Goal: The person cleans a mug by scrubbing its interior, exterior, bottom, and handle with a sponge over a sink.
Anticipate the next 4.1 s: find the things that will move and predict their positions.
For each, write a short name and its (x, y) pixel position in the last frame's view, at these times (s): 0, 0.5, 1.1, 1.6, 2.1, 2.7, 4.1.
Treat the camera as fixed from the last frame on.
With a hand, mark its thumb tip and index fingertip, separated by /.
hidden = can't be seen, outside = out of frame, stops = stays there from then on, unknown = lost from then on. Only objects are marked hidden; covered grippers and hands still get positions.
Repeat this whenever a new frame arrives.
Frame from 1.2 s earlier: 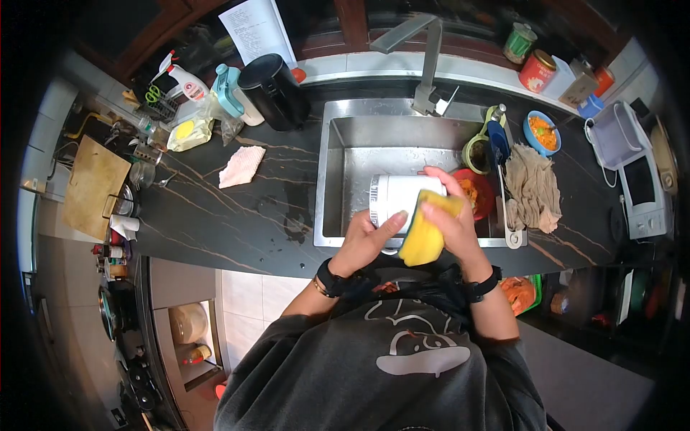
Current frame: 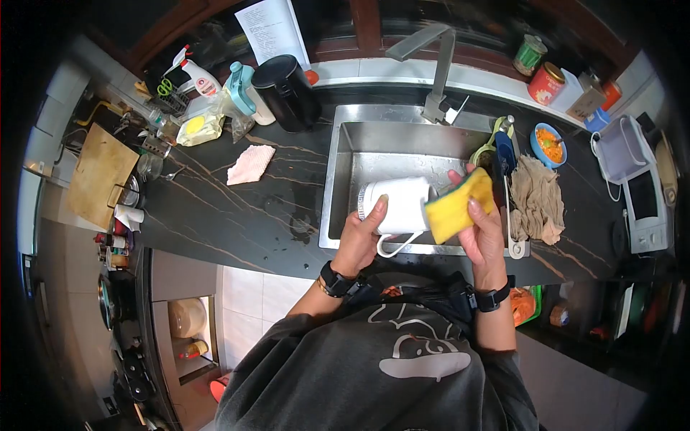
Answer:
yellow and green sponge: (459, 206) (442, 241) (440, 222) (437, 219) (464, 209) (428, 220) (452, 178)
left hand: (380, 198)/(394, 195) (375, 199)/(393, 192) (397, 213)/(400, 203) (396, 207)/(398, 201) (364, 192)/(394, 186) (364, 191)/(398, 187) (360, 185)/(396, 188)
right hand: (470, 197)/(466, 166) (440, 213)/(441, 199) (443, 192)/(450, 187) (438, 188)/(446, 184) (468, 177)/(466, 174) (420, 208)/(432, 187) (447, 163)/(447, 170)

